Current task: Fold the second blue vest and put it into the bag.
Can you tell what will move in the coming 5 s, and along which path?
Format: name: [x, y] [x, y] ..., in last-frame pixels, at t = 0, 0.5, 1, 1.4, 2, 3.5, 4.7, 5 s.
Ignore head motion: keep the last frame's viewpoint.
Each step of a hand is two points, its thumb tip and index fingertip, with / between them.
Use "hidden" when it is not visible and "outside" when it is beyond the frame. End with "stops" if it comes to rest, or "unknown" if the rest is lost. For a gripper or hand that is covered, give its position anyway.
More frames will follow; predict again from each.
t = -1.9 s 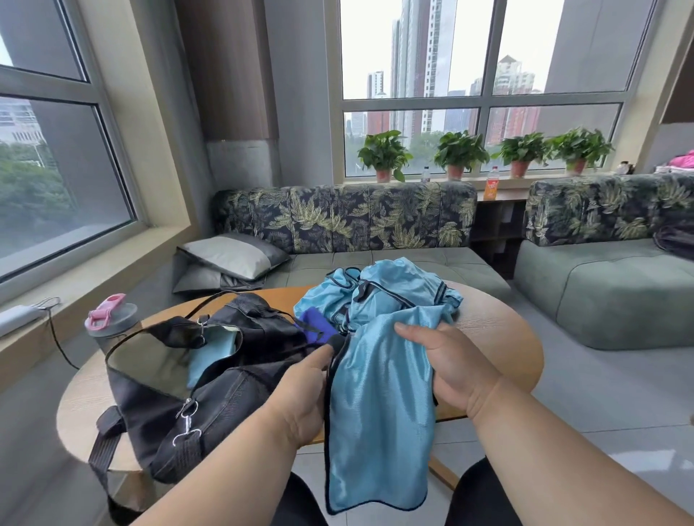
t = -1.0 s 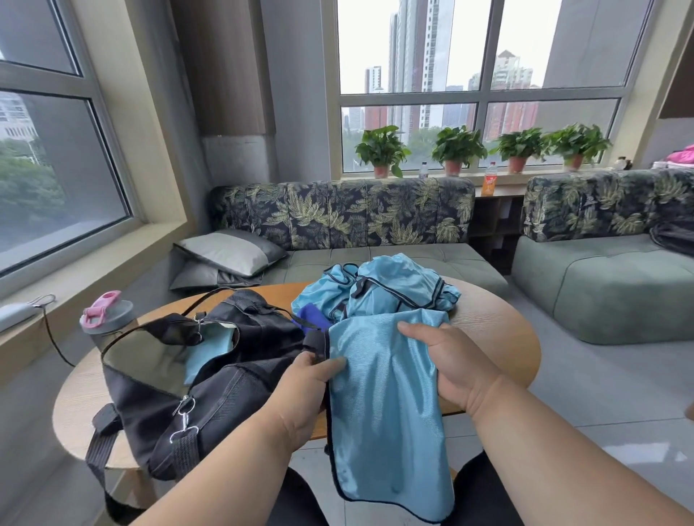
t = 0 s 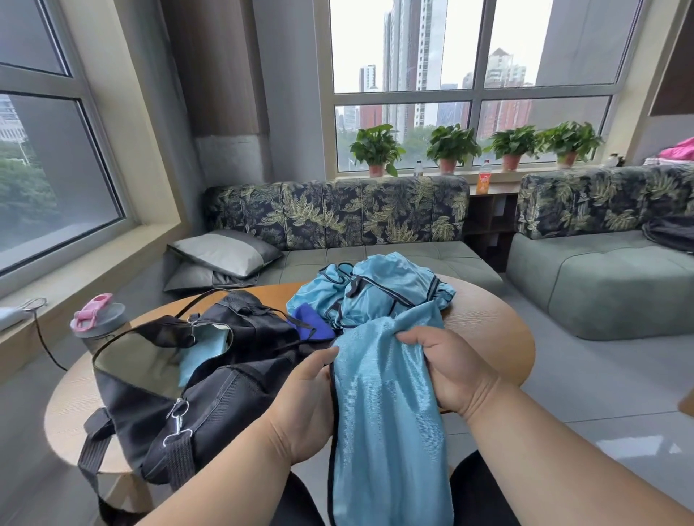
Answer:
light blue vest with black trim: [388, 412] [374, 406] [363, 396] [371, 401] [389, 400] [434, 271] [435, 356] [479, 297]
left hand: [341, 350]/[368, 359] [332, 358]/[329, 342] [322, 336]/[319, 304] [324, 336]/[340, 316] [339, 339]/[353, 320] [389, 223]/[382, 221] [382, 329]/[377, 331] [428, 249]/[424, 252]
right hand: [394, 340]/[371, 335] [401, 341]/[381, 338] [413, 321]/[421, 287] [407, 323]/[398, 309] [425, 331]/[408, 333] [489, 214]/[503, 232] [471, 312]/[482, 322] [520, 239]/[527, 247]

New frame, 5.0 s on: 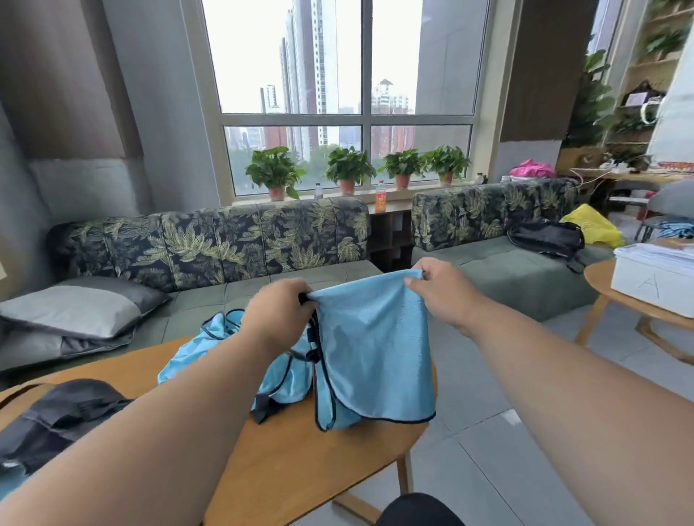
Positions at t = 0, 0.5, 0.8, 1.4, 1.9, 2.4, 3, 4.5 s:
light blue vest with black trim: [373, 349] [373, 397] [367, 424] [369, 433] [383, 406] [392, 420] [386, 351] [282, 482]
left hand: [314, 300]/[310, 304] [316, 432]/[320, 420] [304, 489]/[308, 474] [308, 450]/[307, 450] [340, 358]/[346, 354] [378, 416]/[371, 386] [320, 378]/[310, 356] [250, 460]/[257, 470]
right hand: [406, 280]/[414, 288] [412, 424]/[416, 426] [412, 469]/[413, 472] [420, 455]/[420, 463] [423, 371]/[418, 377] [415, 425]/[413, 440] [378, 327]/[389, 323] [305, 472]/[304, 470]

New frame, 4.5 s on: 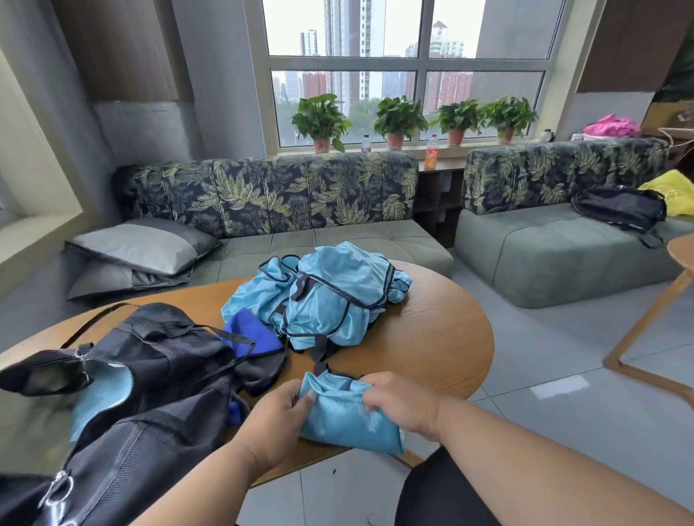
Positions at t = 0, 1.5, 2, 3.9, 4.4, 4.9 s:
light blue vest with black trim: [345, 414] [285, 436] [108, 428] hidden [166, 389] [195, 362]
black duffel bag: [119, 407] [119, 407] [119, 407] [189, 395] [194, 394] [184, 401]
left hand: [313, 392]/[320, 401] [255, 384]/[255, 373] [80, 405]/[129, 402] unknown
right hand: [369, 408]/[367, 407] [296, 435]/[282, 425] [101, 434]/[115, 406] [155, 308]/[171, 315] [167, 316]/[180, 322] [165, 325]/[180, 333]

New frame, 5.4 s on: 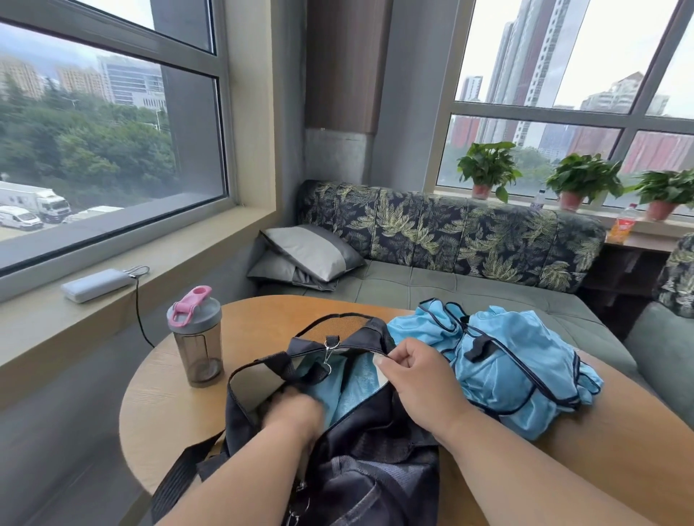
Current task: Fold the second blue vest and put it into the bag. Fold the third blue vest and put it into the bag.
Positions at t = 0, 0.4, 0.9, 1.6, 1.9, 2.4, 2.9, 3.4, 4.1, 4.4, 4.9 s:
light blue vest with black trim: [342, 386] [337, 390] [337, 386] [305, 387] stops
light blue vest with black trim: [518, 358] [518, 358] [518, 358] [518, 358] [518, 358] [518, 358] [518, 358] [553, 385] [553, 385] [560, 379] [535, 376]
light blue vest with black trim: [428, 328] [428, 328] [428, 328] [428, 328] [428, 328] [428, 328] [428, 328] [525, 459] [526, 464] [527, 455] [558, 448]
black duffel bag: [336, 428] [332, 427] [330, 430] [297, 408] stops
left hand: [317, 413]/[308, 407] [290, 396]/[293, 400] [308, 393]/[305, 397] [427, 364]/[425, 382] [474, 422]/[470, 426] [425, 431]/[430, 426] [434, 424]/[431, 408] [460, 459]/[454, 409] [510, 403]/[508, 357] [505, 372]/[508, 372] [439, 321]/[448, 323]
right hand: [378, 355]/[389, 367] [381, 358]/[392, 371] [379, 355]/[388, 373] [505, 415]/[506, 435] [547, 449]/[548, 467] [532, 422]/[530, 432] [511, 400]/[505, 409] [532, 520]/outside [518, 490]/[520, 460] [535, 473]/[536, 467] [586, 476]/[587, 467]

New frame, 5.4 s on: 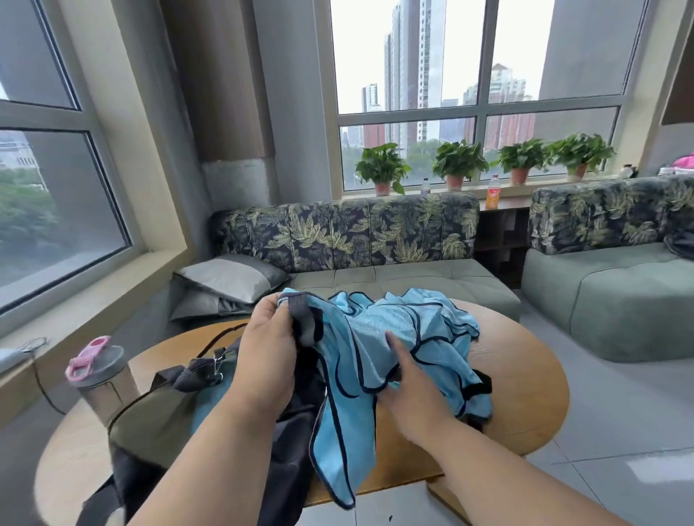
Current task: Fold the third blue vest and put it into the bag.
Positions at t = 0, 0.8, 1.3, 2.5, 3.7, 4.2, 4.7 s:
light blue vest with black trim: [352, 363] [342, 345] [363, 378] [374, 388] [391, 396] [393, 423] [386, 429]
left hand: [296, 310]/[305, 311] [276, 294]/[283, 290] [343, 413]/[347, 400] [329, 501]/[346, 473] [367, 342]/[353, 338] [349, 360]/[349, 330] [340, 331]/[359, 322]
right hand: [372, 383]/[377, 334] [371, 256]/[363, 237] [411, 386]/[403, 378] [456, 456]/[445, 445] [397, 333]/[384, 340] [386, 341]/[382, 319] [384, 331]/[374, 333]

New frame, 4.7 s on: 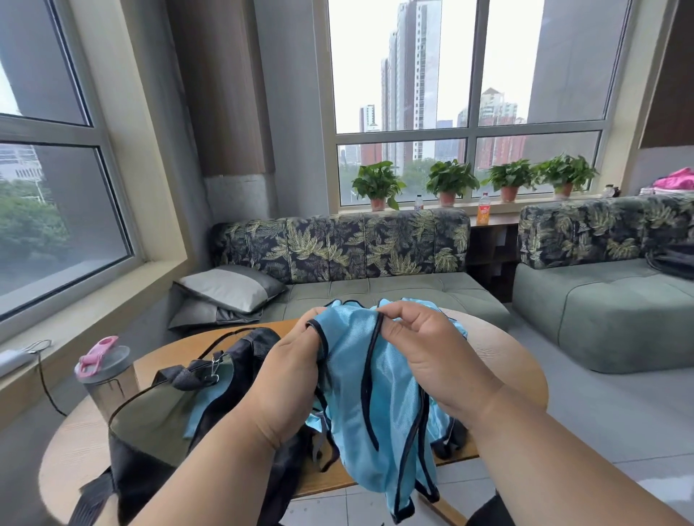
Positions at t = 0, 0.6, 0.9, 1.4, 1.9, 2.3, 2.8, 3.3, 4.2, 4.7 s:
light blue vest with black trim: [374, 401] [373, 397] [375, 402] [372, 397] [372, 390] [385, 404] [373, 413] [353, 407] [364, 416] [364, 419]
left hand: [337, 320]/[353, 314] [301, 304]/[340, 319] [337, 321]/[348, 318] [320, 310]/[312, 303] [317, 286]/[310, 313] [364, 298]/[365, 300] [379, 325]/[368, 331] [355, 318]/[346, 324] [319, 303]/[325, 301] [360, 316]/[363, 319]
right hand: [374, 320]/[365, 323] [377, 303]/[370, 317] [382, 308]/[374, 323] [382, 308]/[370, 321] [378, 309]/[372, 321] [392, 291]/[387, 284] [393, 339]/[386, 308] [389, 349]/[385, 339] [380, 304]/[374, 303] [359, 313]/[368, 315]

